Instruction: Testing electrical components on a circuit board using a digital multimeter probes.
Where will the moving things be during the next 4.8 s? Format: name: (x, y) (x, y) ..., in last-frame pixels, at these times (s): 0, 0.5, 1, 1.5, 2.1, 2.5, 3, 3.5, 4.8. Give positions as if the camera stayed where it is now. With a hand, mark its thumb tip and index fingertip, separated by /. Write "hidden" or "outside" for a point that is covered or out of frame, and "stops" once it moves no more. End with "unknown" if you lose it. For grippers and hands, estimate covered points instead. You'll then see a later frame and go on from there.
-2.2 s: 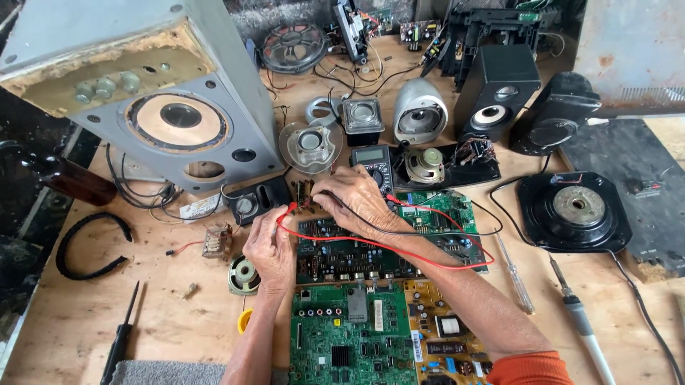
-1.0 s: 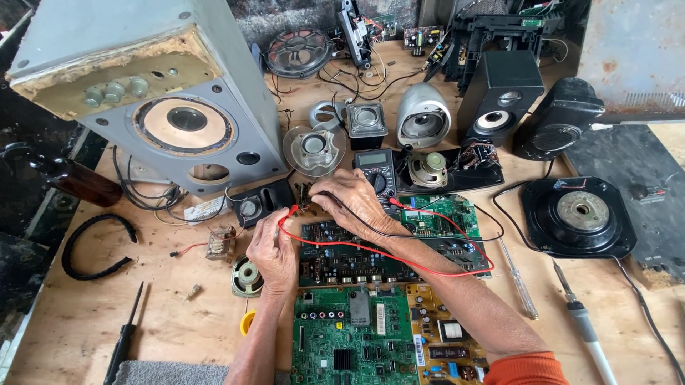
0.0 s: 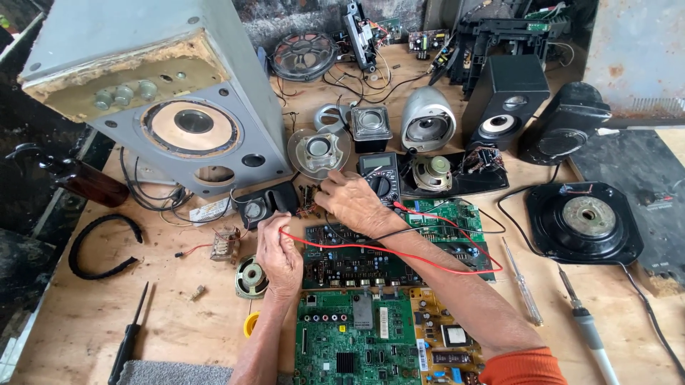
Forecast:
red multimeter probe with lead: (283, 230) (294, 230) (308, 228) (307, 231) (307, 230) (311, 231) (311, 234) (367, 209) (502, 60)
black multimeter probe with lead: (323, 192) (323, 195) (318, 197) (309, 193) (304, 191) (302, 195) (324, 200) hidden outside
left hand: (283, 227)/(290, 220) (297, 224)/(297, 216) (305, 230)/(303, 211) (305, 232)/(304, 214) (309, 234)/(306, 210) (304, 239)/(306, 214) (317, 238)/(312, 211) (351, 202)/(356, 205) (438, 41)/(428, 64)
right hand: (321, 199)/(325, 202) (323, 204)/(326, 201) (319, 203)/(320, 204) (314, 198)/(315, 204) (308, 198)/(310, 204) (307, 197)/(307, 201) (331, 199)/(326, 192) (378, 234)/(373, 238) outside

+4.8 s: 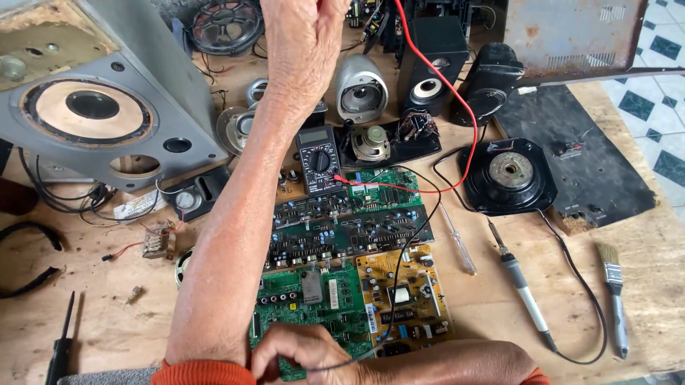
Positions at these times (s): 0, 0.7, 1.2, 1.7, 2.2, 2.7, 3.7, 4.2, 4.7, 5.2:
red multimeter probe with lead: (400, 11) (266, 120) (313, 124) (296, 175) (287, 183) (280, 174) (264, 178) (256, 175) (244, 171) (245, 172)
black multimeter probe with lead: (300, 370) (450, 121) (505, 88) (465, 101) (457, 102) (457, 103) (455, 104) stops
left hand: outside/(326, 18) (258, 78)/(271, 66) (310, 125)/(320, 119) (302, 171)/(302, 160) (291, 178)/(295, 170) (282, 182)/(285, 174) (265, 173)/(267, 167) (260, 172)/(261, 164) (249, 172)/(248, 165) (249, 172)/(249, 165)
right hand: outside/(257, 376) (460, 124)/(434, 128) (556, 72)/(526, 88) (456, 99)/(451, 99) (447, 98)/(446, 98) (448, 100)/(446, 100) (447, 102)/(443, 103) stops

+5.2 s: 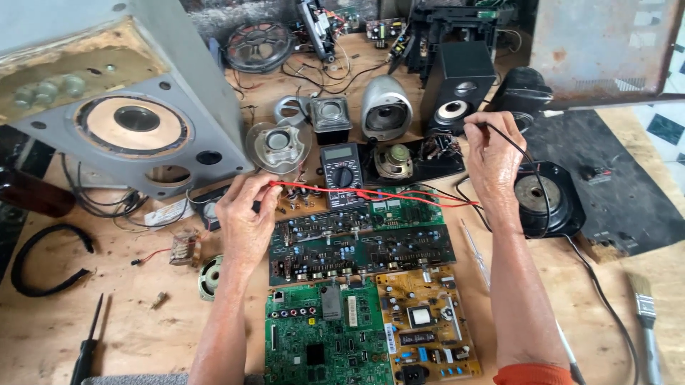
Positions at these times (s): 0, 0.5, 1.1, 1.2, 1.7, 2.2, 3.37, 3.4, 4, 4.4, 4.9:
red multimeter probe with lead: (274, 184) (275, 187) (276, 189) (274, 187) (275, 190) (273, 189) (279, 190) (279, 191) (283, 206) (250, 207) (216, 205)
black multimeter probe with lead: (477, 125) (474, 126) (463, 128) (465, 126) (468, 127) (467, 131) (448, 144) (454, 144) (504, 176) (653, 129) outside
left hand: (277, 185)/(278, 178) (278, 189)/(278, 184) (279, 192)/(280, 185) (276, 190)/(278, 185) (278, 192)/(280, 186) (275, 191)/(279, 184) (281, 191)/(283, 186) (282, 191)/(284, 187) (286, 211)/(279, 201) (254, 209)/(244, 208) (171, 229)/(166, 219)
right hand: (470, 122)/(465, 122) (468, 123)/(464, 123) (455, 124)/(453, 123) (457, 123)/(454, 122) (462, 124)/(460, 124) (469, 128)/(463, 126) (467, 137)/(463, 139) (477, 140)/(472, 141) (555, 173)/(545, 166) (677, 156)/(681, 139) outside

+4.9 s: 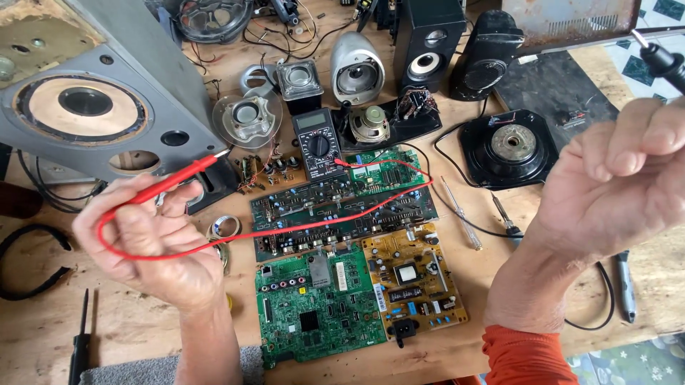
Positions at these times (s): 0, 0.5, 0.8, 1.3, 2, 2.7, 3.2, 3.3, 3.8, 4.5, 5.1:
red multimeter probe with lead: (177, 179) (153, 219) (258, 209) (300, 220) (232, 240) (225, 282) (171, 279) (164, 279) (178, 289) (368, 381) (373, 358)
black multimeter probe with lead: (663, 62) (613, 137) (395, 251) (330, 305) (386, 321) (452, 272) (589, 291) (636, 268) (578, 262) (478, 292) (390, 319)
left hand: (128, 207)/(123, 199) (69, 238)/(108, 212) (263, 239)/(261, 216) (309, 239)/(310, 223) (239, 230)/(234, 224) (228, 276)/(225, 269) (164, 279)/(164, 273) (154, 283)/(151, 273) (163, 299)/(163, 281) (362, 375)/outside (381, 359)/(389, 350)
right hand: outside/(657, 149) (661, 205)/(626, 206) (343, 245)/(325, 195) (315, 294)/(302, 278) (388, 313)/(372, 303) (454, 314)/(434, 295) (603, 301)/(581, 270) (648, 276)/(630, 247) (574, 268)/(569, 256) (378, 380)/(383, 331) (384, 330)/(401, 327)

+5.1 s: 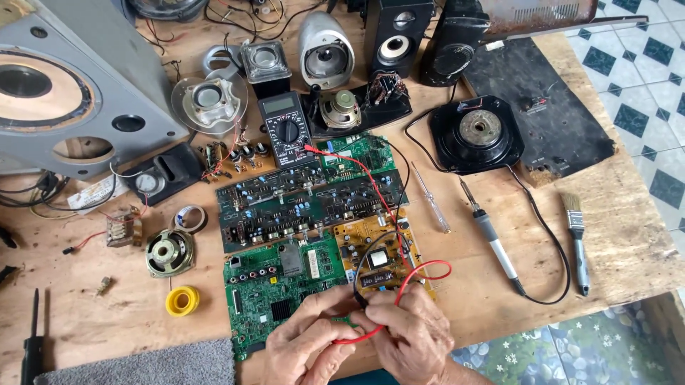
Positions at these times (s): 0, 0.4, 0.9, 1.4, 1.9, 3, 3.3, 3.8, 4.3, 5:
red multimeter probe with lead: (345, 341) (370, 337) (322, 293) (285, 312) (421, 358) (476, 267) (493, 260) (487, 310) (389, 172) (458, 263)
black multimeter probe with lead: (362, 302) (371, 297) (390, 314) (534, 353) (404, 330) (396, 286) (424, 288) (515, 297) (490, 291) (510, 264)
left hand: (352, 341)/(360, 332) (379, 332)/(378, 324) (383, 320)/(378, 314) (286, 306)/(302, 300) (424, 361)/(396, 350) (405, 325)/(421, 309) (417, 310)/(436, 300) (365, 269)/(379, 266) (336, 248)/(355, 237) (310, 306)/(330, 283)
right hand: (355, 313)/(372, 309) (369, 313)/(379, 307) (411, 312)/(401, 304) (538, 322)/(522, 325) (419, 328)/(405, 310) (435, 309)/(433, 300) (468, 302)/(458, 290) (564, 289)/(554, 285) (482, 267)/(485, 228) (442, 244)/(446, 219)

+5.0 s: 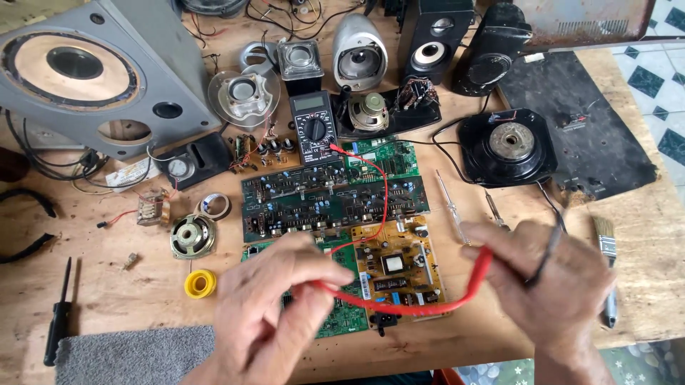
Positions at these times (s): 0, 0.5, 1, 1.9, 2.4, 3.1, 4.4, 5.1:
red multimeter probe with lead: (478, 273) (318, 274) (299, 267) (181, 227) (283, 215) (285, 234) (218, 167) (218, 170)
black multimeter probe with lead: (532, 280) (430, 253) (398, 237) (434, 101) (322, 223) (321, 241) (423, 110) (417, 116)
left hand: (327, 297)/(348, 278) (345, 311)/(331, 281) (289, 275)/(293, 265) (185, 256)/(185, 238) (275, 242)/(273, 234) (296, 264)/(298, 245) (205, 180)/(209, 166) (211, 178)/(213, 169)
right hand: (462, 253)/(468, 227) (338, 268)/(343, 263) (321, 252)/(310, 246) (473, 98)/(466, 101) (306, 214)/(277, 208) (293, 235)/(278, 214) (424, 104)/(412, 107) (417, 108)/(406, 108)

